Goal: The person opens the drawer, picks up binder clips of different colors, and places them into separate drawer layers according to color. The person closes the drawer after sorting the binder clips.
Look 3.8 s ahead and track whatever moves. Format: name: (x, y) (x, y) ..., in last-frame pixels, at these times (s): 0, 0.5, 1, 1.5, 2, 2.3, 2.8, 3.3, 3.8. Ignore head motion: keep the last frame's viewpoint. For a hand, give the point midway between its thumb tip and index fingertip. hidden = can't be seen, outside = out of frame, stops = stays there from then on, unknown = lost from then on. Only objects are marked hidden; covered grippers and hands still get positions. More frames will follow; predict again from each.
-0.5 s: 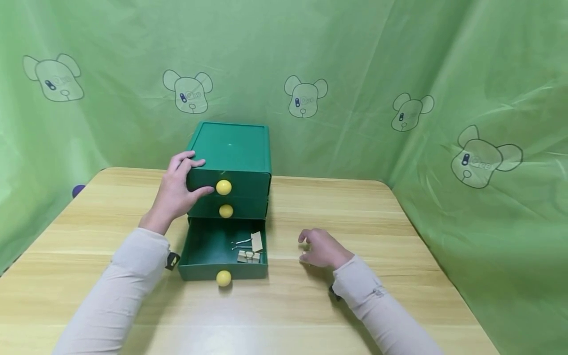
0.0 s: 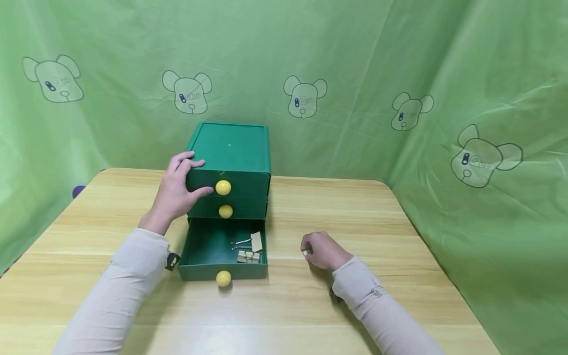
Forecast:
small yellow binder clip: (306, 252) (306, 250) (301, 246) (297, 241) (294, 240) (290, 238) (282, 235) (276, 233) (270, 233)
right hand: (317, 253) (319, 250) (316, 244) (310, 240) (304, 240) (300, 238) (295, 235) (288, 233) (283, 231)

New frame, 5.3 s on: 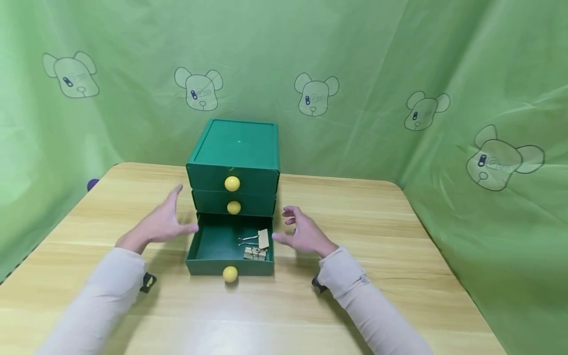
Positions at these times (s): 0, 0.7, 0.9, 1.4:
left hand: (207, 203) (211, 231) (212, 229) unknown

